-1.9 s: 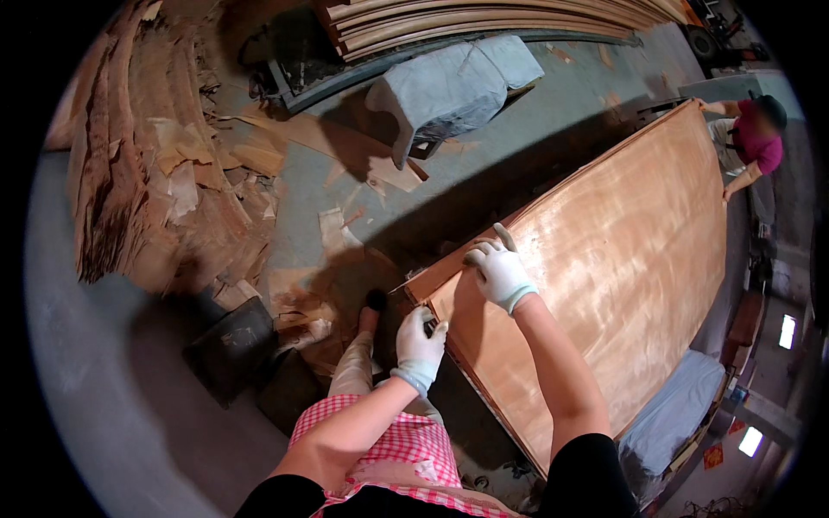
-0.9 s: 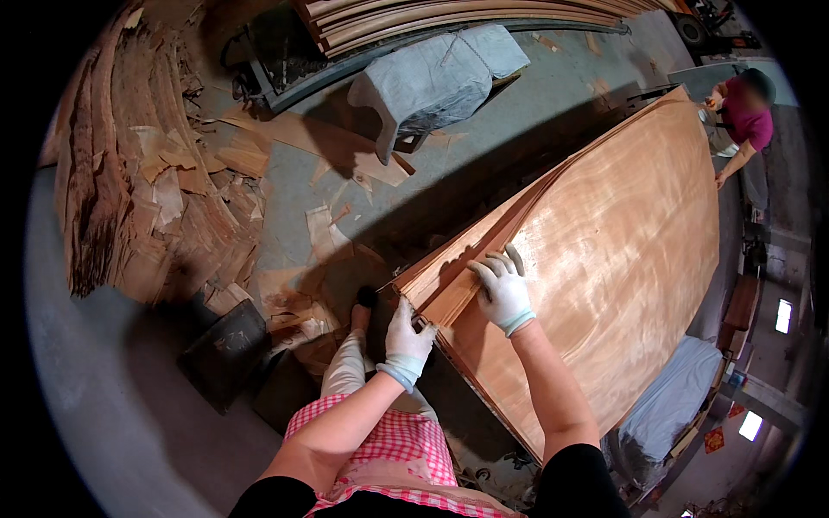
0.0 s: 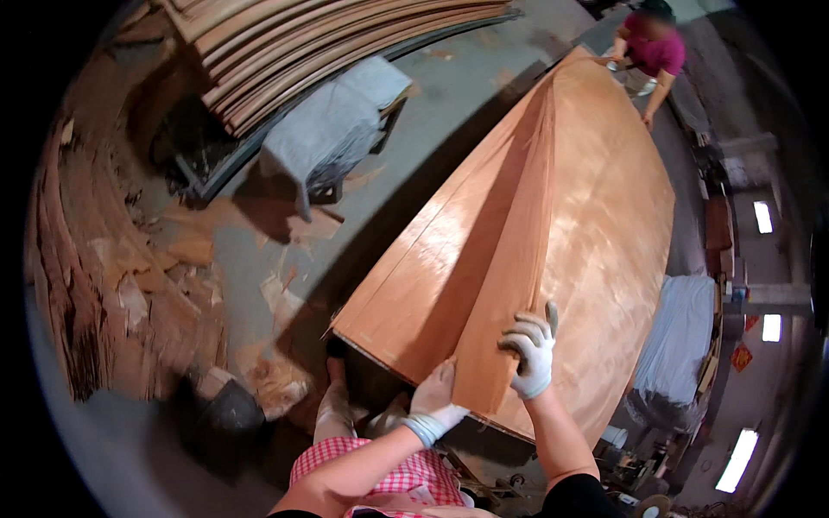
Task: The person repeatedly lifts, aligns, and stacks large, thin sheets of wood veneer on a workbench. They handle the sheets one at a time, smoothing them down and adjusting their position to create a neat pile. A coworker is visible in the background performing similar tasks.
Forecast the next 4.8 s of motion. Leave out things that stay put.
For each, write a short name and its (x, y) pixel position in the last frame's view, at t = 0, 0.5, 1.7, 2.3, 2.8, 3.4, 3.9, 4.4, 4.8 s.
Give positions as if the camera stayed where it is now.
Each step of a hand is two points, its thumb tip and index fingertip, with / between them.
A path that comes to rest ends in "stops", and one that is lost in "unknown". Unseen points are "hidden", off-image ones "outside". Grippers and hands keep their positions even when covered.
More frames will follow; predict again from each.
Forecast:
bundle of large wood veneer sheets: (589, 246) (627, 266) (634, 278) (625, 273) (637, 275) (640, 275) (645, 287) (609, 276) (589, 311)
left hand: (469, 396)/(453, 359) (473, 414)/(484, 381) (420, 346)/(419, 311) (406, 318)/(392, 313) (398, 315)/(384, 310) (395, 315)/(381, 307) (393, 313)/(379, 307) (409, 394)/(407, 367) (450, 354)/(445, 335)
right hand: (502, 352)/(503, 345) (549, 392)/(553, 387) (526, 392)/(522, 392) (526, 385)/(525, 379) (539, 393)/(540, 389) (538, 397)/(539, 394) (535, 410)/(537, 407) (496, 386)/(502, 375) (476, 425)/(469, 422)

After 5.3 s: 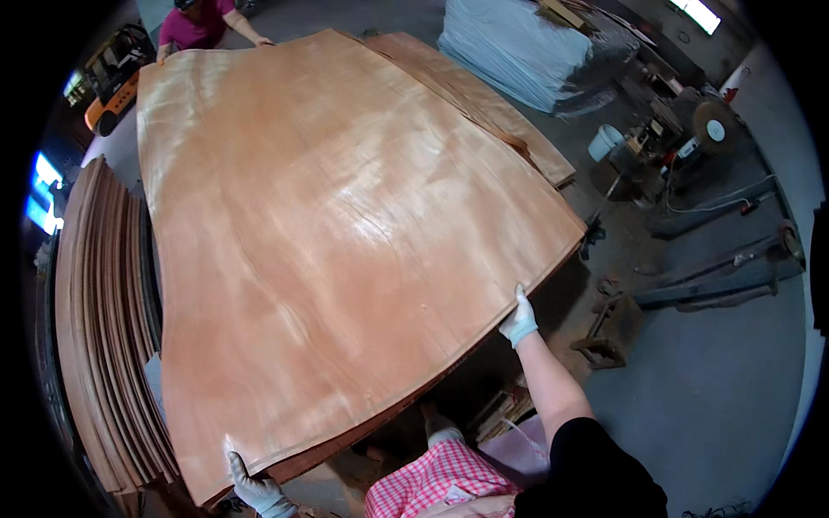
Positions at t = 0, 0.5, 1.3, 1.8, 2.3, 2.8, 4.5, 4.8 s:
bundle of large wood veneer sheets: (337, 220) (315, 189) (305, 261) (307, 274) (307, 283) (292, 289) (268, 285) (281, 265)
left hand: (231, 456)/(227, 438) (219, 454)/(211, 431) (340, 434)/(354, 437) (332, 430)/(351, 437) (329, 430)/(345, 428) (302, 448)/(289, 458) (296, 457)/(300, 456) (324, 444)/(330, 451)
right hand: (522, 283)/(502, 286) (528, 237)/(529, 247) (562, 226)/(562, 230) (564, 258)/(565, 248) (543, 251)/(534, 250) (518, 291)/(511, 290) (487, 318)/(481, 320) (471, 326)/(465, 330)

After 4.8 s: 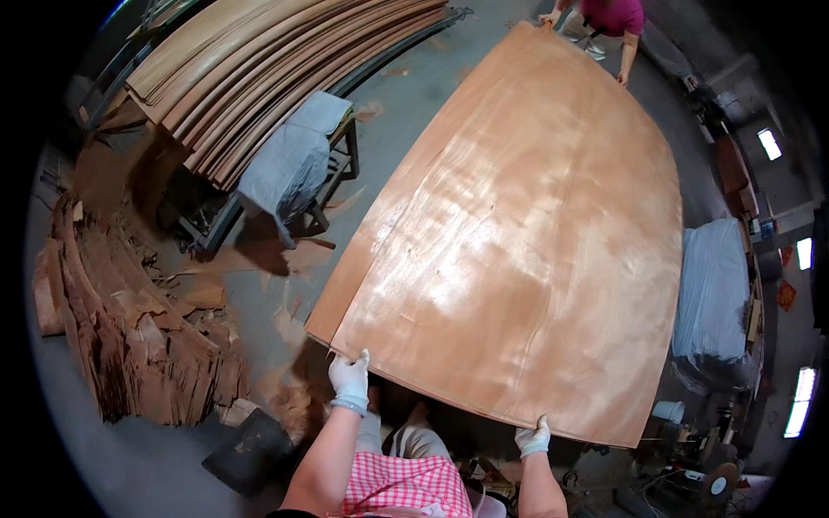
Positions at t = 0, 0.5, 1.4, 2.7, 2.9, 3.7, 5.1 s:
bundle of large wood veneer sheets: (534, 227) (584, 227) (533, 230) (515, 244) (515, 243) (506, 238) (516, 236)
left hand: (367, 349)/(360, 357) (470, 394)/(463, 382) (385, 344)/(383, 356) (374, 339)/(370, 348) (378, 337)/(370, 351) (358, 327)/(331, 318) (385, 342)/(379, 341)

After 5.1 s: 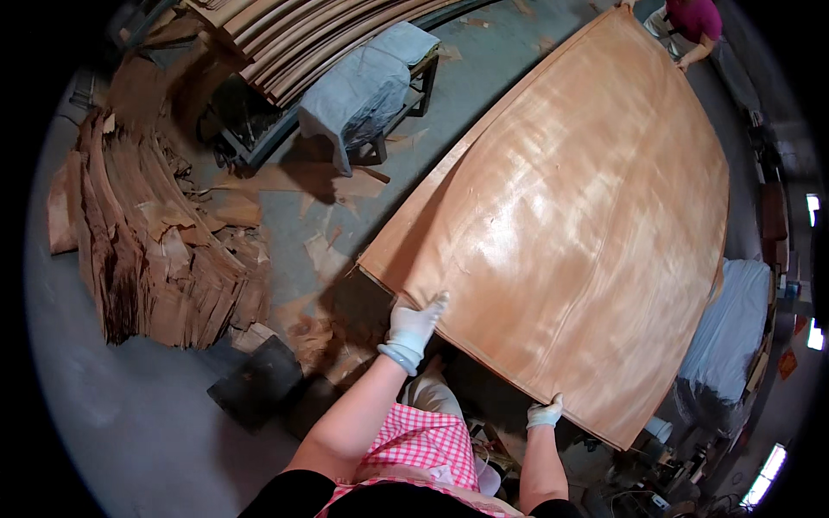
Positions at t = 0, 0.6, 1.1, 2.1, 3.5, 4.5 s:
bundle of large wood veneer sheets: (583, 214) (575, 215) (576, 216) (586, 213) (591, 207) (606, 195)
left hand: (439, 292)/(430, 289) (414, 276)/(406, 287) (406, 268)/(401, 276) (393, 266)/(381, 271) (431, 314)/(401, 291) (427, 232)/(385, 189)
right hand: (563, 392)/(553, 385) (546, 377)/(534, 369) (541, 375)/(530, 368) (506, 371)/(486, 374) (459, 234)/(447, 219) (507, 249)/(509, 218)

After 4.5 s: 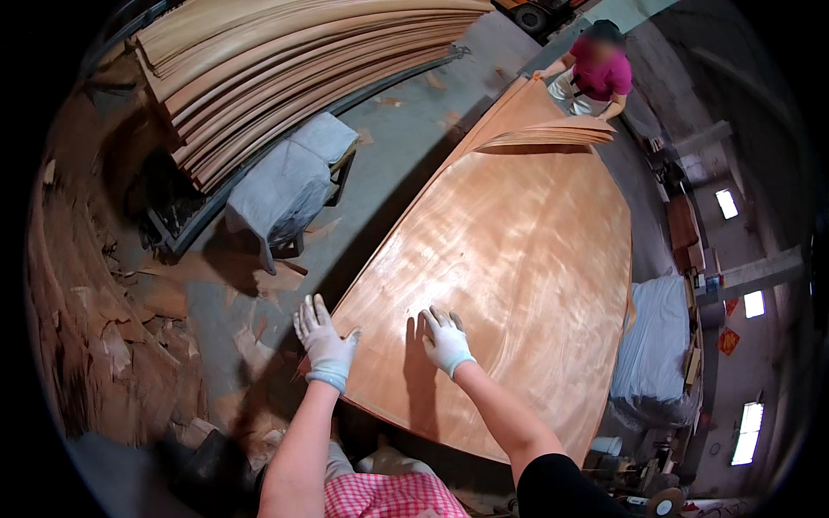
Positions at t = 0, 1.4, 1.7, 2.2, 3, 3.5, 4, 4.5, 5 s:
bundle of large wood veneer sheets: (512, 278) (512, 278) (515, 278) (508, 300) (523, 322) (525, 311) (517, 307) (504, 304) (494, 292)
left hand: (356, 333)/(315, 297) (365, 331)/(332, 288) (368, 340)/(366, 324) (334, 364)/(336, 347) (384, 394)/(375, 376) (348, 368)/(350, 360) (319, 369)/(316, 375) (326, 381)/(322, 388) (378, 388)/(366, 395)
right hand: (428, 338)/(427, 310) (427, 325)/(430, 307) (447, 307)/(438, 304) (429, 333)/(432, 332) (424, 470)/(407, 475) (527, 460)/(511, 449) (546, 458)/(539, 455) (522, 455)/(513, 459) (534, 446)/(523, 444)

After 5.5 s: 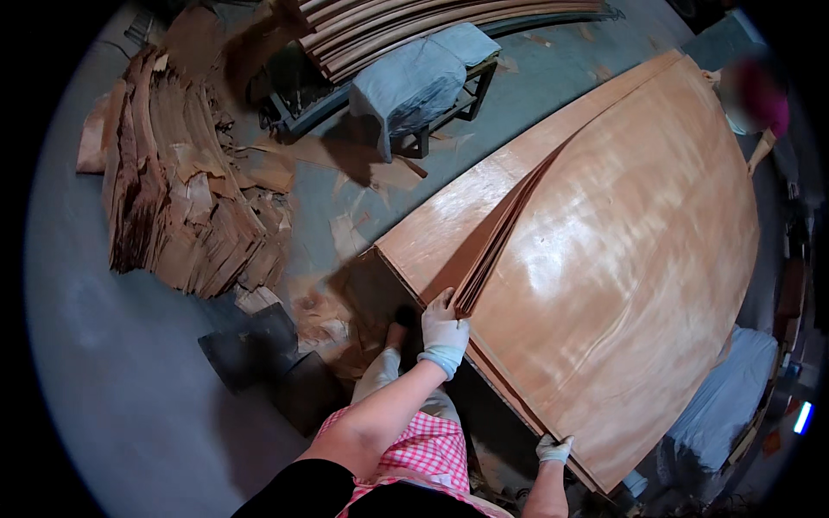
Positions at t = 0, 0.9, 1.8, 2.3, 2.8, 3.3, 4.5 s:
bundle of large wood veneer sheets: (615, 259) (610, 259) (623, 250) (637, 251) (619, 248) (665, 256) (624, 241)
left hand: (473, 313)/(455, 294) (440, 281)/(441, 293) (457, 282)/(438, 266) (480, 310)/(468, 304) (461, 296)/(454, 282) (522, 351)/(522, 326) (423, 268)/(414, 276)
right hand: (575, 437)/(564, 428) (570, 435)/(562, 429) (567, 436)/(558, 429) (568, 433)/(559, 429) (568, 435)/(561, 429) (567, 437)/(559, 432) (554, 429)/(546, 423)

